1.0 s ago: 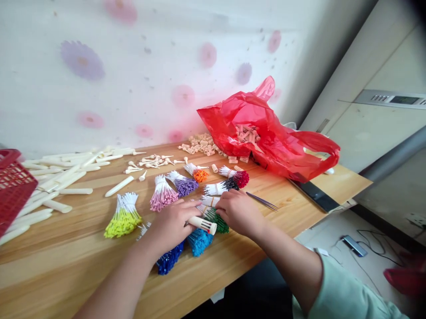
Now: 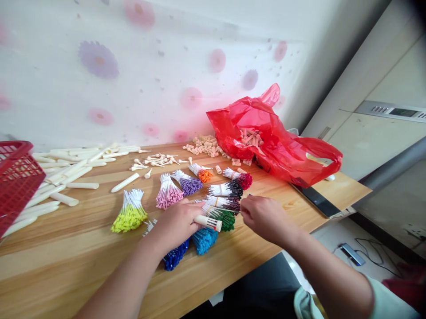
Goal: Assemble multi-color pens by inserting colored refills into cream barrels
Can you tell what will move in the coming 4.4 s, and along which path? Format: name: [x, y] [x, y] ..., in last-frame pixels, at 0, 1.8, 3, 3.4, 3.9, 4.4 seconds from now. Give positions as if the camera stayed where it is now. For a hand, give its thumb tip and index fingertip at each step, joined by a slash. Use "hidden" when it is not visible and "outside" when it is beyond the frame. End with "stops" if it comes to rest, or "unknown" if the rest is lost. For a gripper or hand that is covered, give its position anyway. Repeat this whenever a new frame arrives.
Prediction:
cream slotted pen barrel: [207, 222] hidden [181, 200] [184, 203] [182, 197] [184, 193]
green pen refill: hidden [150, 180] [200, 190] [200, 193] [194, 188] [196, 187]
right hand: [246, 209]/[248, 216] [165, 174]/[163, 182] [207, 197]/[204, 194] [208, 202]/[206, 201] [203, 193]/[196, 191] [206, 187]/[195, 185]

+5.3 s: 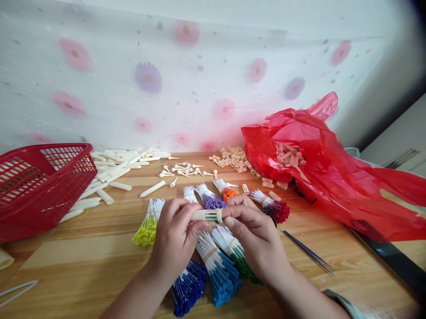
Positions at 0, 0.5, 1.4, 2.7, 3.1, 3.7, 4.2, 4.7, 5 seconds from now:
cream slotted pen barrel: [206, 215] [211, 217] [217, 228] [207, 214] [195, 214] [193, 221] [206, 234] [209, 238] [212, 232]
light blue pen refill: hidden hidden hidden [225, 220] [218, 218] [222, 228] [269, 274] [242, 253] [232, 239]
left hand: [207, 221]/[204, 212] [220, 229]/[210, 234] [225, 242]/[221, 243] [219, 231]/[218, 233] [214, 226]/[216, 223] [217, 231]/[219, 230] [220, 228]/[224, 224] [220, 229]/[225, 227] [221, 238]/[223, 218]
right hand: [227, 219]/[219, 223] [246, 272]/[244, 273] [281, 271]/[281, 283] [234, 218]/[232, 204] [228, 216]/[227, 199] [228, 222]/[226, 217] [289, 315]/[299, 298] [251, 269]/[242, 264] [244, 248]/[234, 241]

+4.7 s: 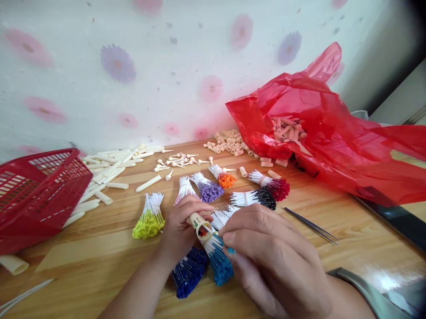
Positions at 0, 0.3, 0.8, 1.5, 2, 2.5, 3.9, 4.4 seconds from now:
cream slotted pen barrel: [200, 226] [202, 220] [204, 218] [198, 209] [184, 194] [176, 213] [177, 207] [186, 220]
light blue pen refill: [220, 242] [214, 226] hidden hidden hidden hidden hidden hidden
dark blue pen refill: hidden hidden hidden hidden hidden hidden [198, 219] [265, 246]
left hand: [212, 216]/[217, 213] [211, 225]/[214, 205] [203, 226]/[206, 202] [194, 213]/[195, 201] [176, 201]/[195, 207] [160, 212]/[181, 222] [202, 212]/[202, 214] [202, 208]/[202, 213]
right hand: [232, 256]/[216, 255] [228, 234]/[215, 229] [225, 222]/[221, 227] [233, 211]/[224, 208] [199, 272]/[205, 268] [194, 261]/[196, 263] [212, 204]/[209, 197] [269, 251]/[272, 254]

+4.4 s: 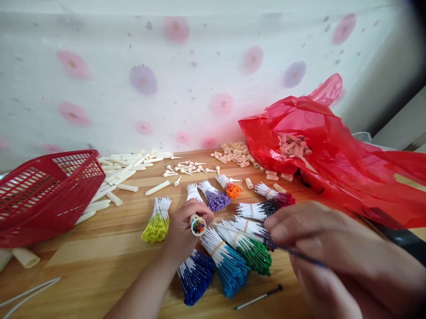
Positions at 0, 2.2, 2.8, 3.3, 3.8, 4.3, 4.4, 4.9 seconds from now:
cream slotted pen barrel: [198, 225] [206, 224] [208, 216] [207, 213] [203, 214] [197, 207] [192, 207] [180, 212]
dark blue pen refill: [283, 247] [227, 231] [222, 216] hidden hidden hidden hidden hidden
left hand: [214, 214]/[213, 219] [216, 221]/[215, 212] [208, 221]/[209, 208] [209, 216]/[204, 206] [204, 220]/[208, 210] [198, 217]/[205, 217] [201, 216]/[203, 218] [194, 206]/[191, 221]
right hand: [285, 253]/[291, 251] [234, 235]/[225, 243] [229, 218]/[222, 222] [227, 216]/[221, 223] [228, 228]/[214, 219] [312, 223]/[306, 224] [304, 222]/[297, 222] [226, 179]/[226, 174]

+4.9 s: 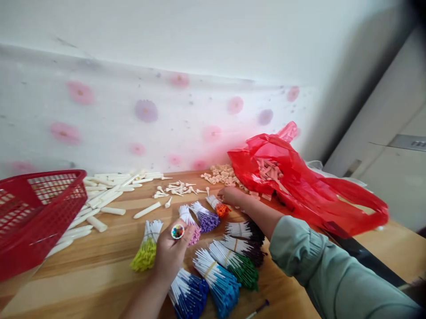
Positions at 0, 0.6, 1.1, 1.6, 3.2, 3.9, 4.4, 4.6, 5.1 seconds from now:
cream slotted pen barrel: [178, 232] [190, 239] [191, 244] [192, 243] [207, 232] [203, 227] [21, 225] [192, 249] [284, 167]
cream pen plunger cap: hidden [213, 237] [201, 245] [201, 243] [207, 215] [206, 209] [52, 201] [209, 236] [272, 162]
left hand: [191, 225]/[187, 240] [201, 233]/[195, 243] [201, 238]/[194, 247] [202, 236]/[196, 245] [206, 231]/[211, 250] [203, 229]/[210, 241] [44, 231]/[46, 228] [186, 253]/[186, 252] [192, 224]/[193, 218]
right hand: [216, 199]/[216, 194] [218, 253]/[215, 236] [203, 259]/[196, 246] [200, 255]/[197, 242] [207, 230]/[207, 216] [225, 212]/[215, 195] [251, 243]/[246, 232] [238, 263]/[231, 231] [289, 165]/[287, 165]

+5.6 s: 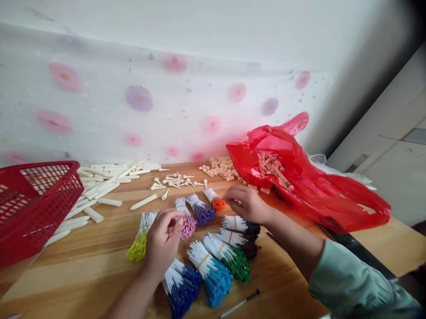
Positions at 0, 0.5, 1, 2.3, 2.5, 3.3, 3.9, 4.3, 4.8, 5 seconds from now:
cream slotted pen barrel: [144, 202] [144, 202] [145, 202] [151, 208] [152, 209] [177, 232] [188, 237] [193, 235] [211, 251] [212, 258]
dark blue pen refill: [240, 304] [242, 311] [225, 299] hidden hidden outside stops
small peach pen clip: hidden hidden hidden hidden hidden [184, 233] [199, 226] [204, 226] hidden hidden
left hand: [181, 220]/[185, 218] [137, 201]/[135, 195] [148, 207]/[145, 205] unknown
right hand: [232, 204]/[227, 206] [254, 312]/outside [241, 314]/outside unknown

